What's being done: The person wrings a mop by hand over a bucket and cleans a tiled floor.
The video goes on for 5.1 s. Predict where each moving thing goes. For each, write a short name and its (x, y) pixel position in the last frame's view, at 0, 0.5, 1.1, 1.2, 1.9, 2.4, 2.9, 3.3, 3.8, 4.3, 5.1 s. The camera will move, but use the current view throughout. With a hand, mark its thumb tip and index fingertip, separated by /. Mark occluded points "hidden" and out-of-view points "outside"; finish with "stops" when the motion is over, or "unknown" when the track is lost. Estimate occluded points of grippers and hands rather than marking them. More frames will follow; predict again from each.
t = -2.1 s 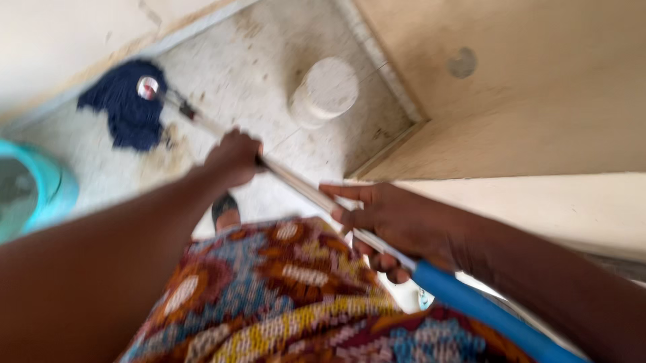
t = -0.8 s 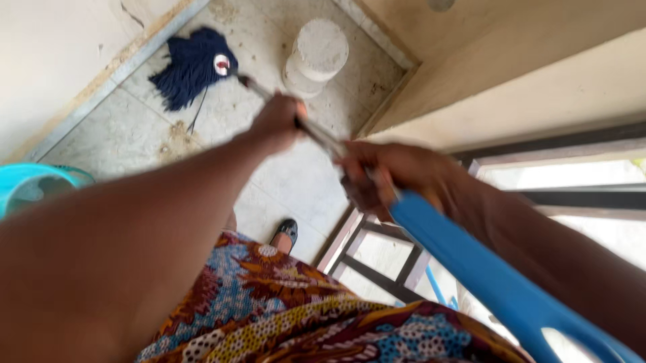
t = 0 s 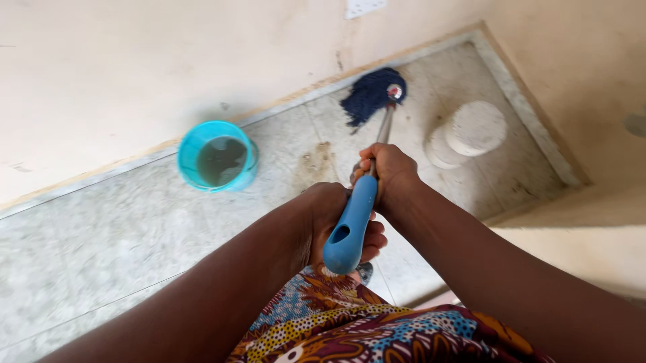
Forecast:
navy string mop with metal pole and blue grip: (385, 129) (367, 121) (294, 114) (307, 109) (447, 56) (387, 87) (436, 49) (379, 79) (395, 53) (362, 39) (342, 50)
left hand: (359, 194)/(372, 216) (365, 193)/(351, 202) (168, 196)/(186, 185) (189, 178)/(206, 169) (402, 106)/(398, 99) (308, 121)/(317, 128) (396, 66)/(383, 83) (298, 124)/(305, 122) (354, 95)/(353, 106) (288, 75)/(289, 80) (287, 95)/(296, 94)
right hand: (362, 152)/(368, 154) (350, 141)/(347, 148) (257, 155)/(263, 156) (273, 143)/(276, 142) (409, 96)/(416, 97) (340, 133)/(344, 134) (416, 78)/(405, 82) (350, 126)/(342, 128) (378, 102)/(373, 102) (330, 88)/(325, 92) (329, 88)/(320, 95)

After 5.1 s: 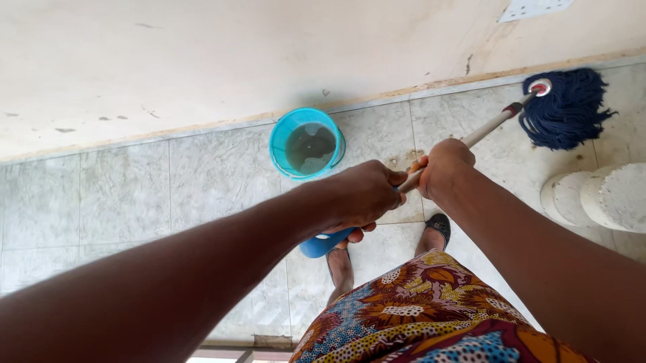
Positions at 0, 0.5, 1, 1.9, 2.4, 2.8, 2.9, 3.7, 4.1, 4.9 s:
navy string mop with metal pole and blue grip: (490, 126) (444, 162) (401, 129) (394, 86) (432, 78) (470, 81) (438, 88) (470, 111) (517, 112) (530, 100)
left hand: (402, 197)/(412, 181) (374, 239)/(376, 233) (268, 187)/(281, 186) (253, 141)/(273, 127) (312, 115)/(330, 104) (376, 116)/(375, 124) (319, 131)/(334, 127) (338, 152)/(356, 135) (389, 156)/(402, 138) (409, 126)/(423, 120)
right hand: (452, 146)/(438, 152) (436, 179)/(423, 181) (386, 155)/(375, 158) (364, 125)/(357, 132) (411, 114)/(402, 116) (459, 108)/(449, 110) (418, 117)/(411, 120) (430, 138)/(422, 139) (471, 137)/(458, 140) (491, 123)/(481, 125)

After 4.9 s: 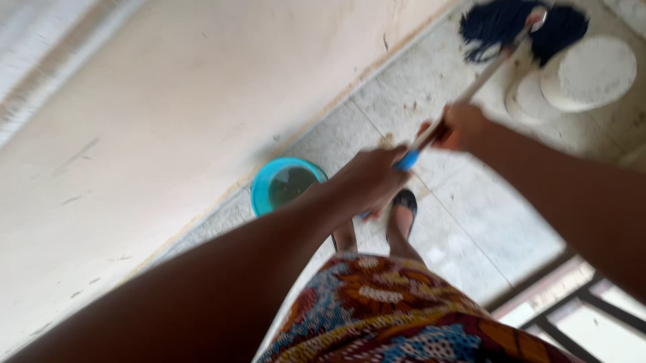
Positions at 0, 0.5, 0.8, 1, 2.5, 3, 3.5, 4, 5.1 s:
navy string mop with metal pole and blue grip: (486, 76) (426, 135) (414, 139) (439, 86) (427, 129) (459, 106) (447, 126) (447, 108) (447, 111)
left hand: (410, 173)/(412, 154) (293, 310)/(296, 268) (297, 319)/(299, 278) (370, 203)/(366, 179) (342, 300)/(343, 263) (394, 231)/(399, 215) (354, 292)/(350, 251) (364, 265)/(364, 232) (370, 260)/(367, 229)
right hand: (450, 103)/(441, 108) (388, 182)/(383, 191) (355, 198)/(357, 204) (408, 127)/(410, 127) (392, 177)/(387, 188) (427, 140)/(422, 146) (399, 178)/(394, 185) (404, 165)/(396, 169) (400, 169)/(402, 169)

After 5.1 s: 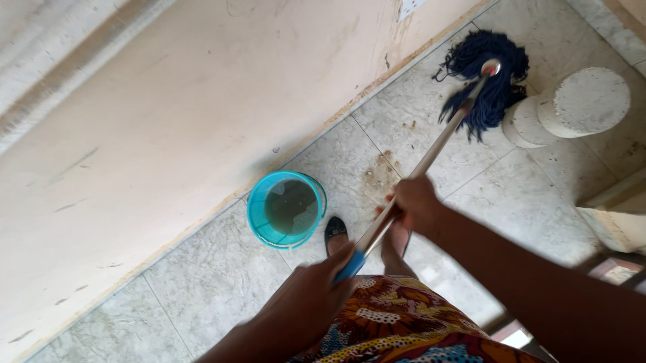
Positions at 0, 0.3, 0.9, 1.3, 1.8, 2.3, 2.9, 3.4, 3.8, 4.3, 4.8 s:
navy string mop with metal pole and blue grip: (445, 134) (495, 97) (510, 73) (436, 149) (494, 126) (491, 128) (517, 108) (406, 175) (432, 144) (350, 225) (436, 181)
left hand: (358, 280)/(358, 247) (467, 210)/(447, 196) (461, 268)/(451, 210) (379, 330)/(370, 282) (465, 264)/(448, 255) (437, 237)/(424, 245) (481, 195)/(459, 207) (289, 352)/(300, 312) (384, 259)/(378, 261) outside (421, 341)/(410, 337)
right hand: (396, 187)/(398, 186) (481, 124)/(481, 128) (492, 85)/(496, 103) (405, 192)/(405, 194) (455, 155)/(454, 155) (453, 157)/(450, 159) (457, 158)/(452, 162) (364, 217)/(353, 224) (415, 161)/(405, 167) (332, 253)/(320, 267) (406, 211)/(404, 214)

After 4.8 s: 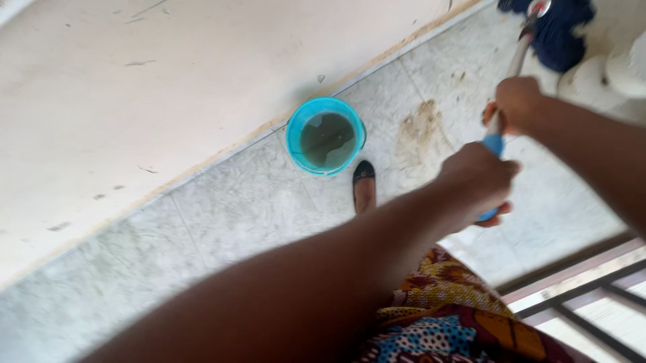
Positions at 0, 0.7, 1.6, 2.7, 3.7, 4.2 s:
navy string mop with metal pole and blue grip: (518, 58) (393, 163) (324, 190) (463, 227) (481, 262) (486, 294)
left hand: (504, 173)/(485, 183) (277, 325)/(280, 285) (169, 335)/(198, 289) (287, 326)/(316, 277) (287, 339)/(318, 299) outside/(325, 344)
right hand: (459, 127)/(455, 131) (353, 201)/(347, 207) (290, 217)/(278, 227) (399, 227)/(389, 231) (404, 250)/(391, 251) (403, 283)/(394, 284)

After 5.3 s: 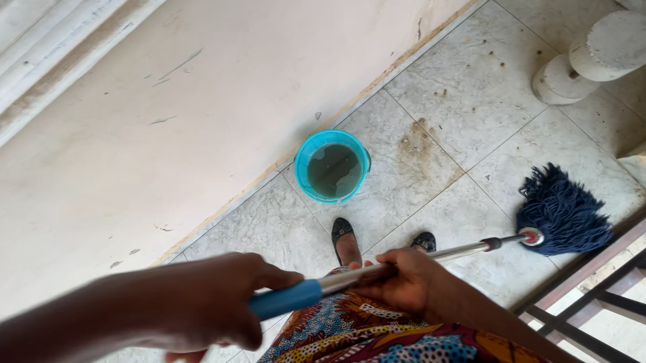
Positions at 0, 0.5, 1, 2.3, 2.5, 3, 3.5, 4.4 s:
navy string mop with metal pole and blue grip: (457, 251) (434, 223) (418, 238) (330, 322) (345, 297) (383, 301) (374, 328) (340, 280)
left hand: (245, 344)/(301, 295) (266, 277)/(301, 236) (260, 355)/(289, 314) outside outside outside outside outside
right hand: (380, 260)/(368, 267) (383, 228)/(377, 229) (374, 257)/(368, 258) (301, 319)/(302, 318) (328, 288)/(329, 288) (423, 277)/(427, 280) (389, 291)/(395, 300) (317, 290)/(314, 298)

